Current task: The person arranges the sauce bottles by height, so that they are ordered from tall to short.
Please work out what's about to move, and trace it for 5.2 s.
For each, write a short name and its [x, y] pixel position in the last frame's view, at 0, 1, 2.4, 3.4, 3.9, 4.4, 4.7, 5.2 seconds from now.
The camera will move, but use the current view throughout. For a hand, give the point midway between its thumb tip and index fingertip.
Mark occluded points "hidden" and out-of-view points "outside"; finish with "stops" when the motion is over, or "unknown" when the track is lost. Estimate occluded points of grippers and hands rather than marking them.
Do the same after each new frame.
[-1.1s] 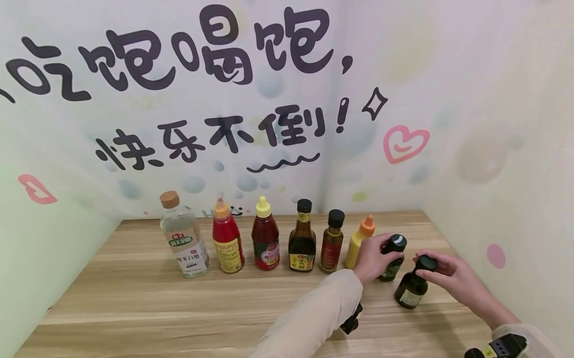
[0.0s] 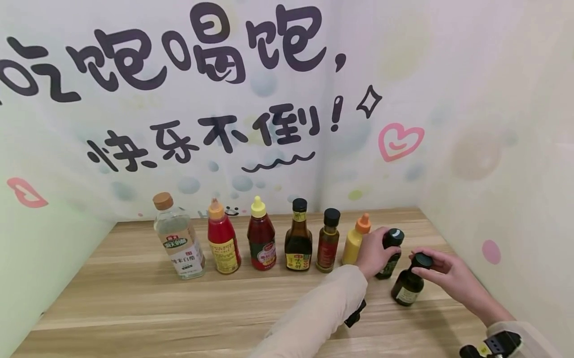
small dark round bottle with pale label: [409, 282] [410, 282] [424, 268] [417, 258] [413, 257] stops
left hand: [398, 239] [397, 238] [396, 237] [395, 237] [393, 237] [391, 238] [388, 241] [379, 249]
right hand: [411, 260] [412, 258] [428, 239] [420, 230] [415, 229] stops

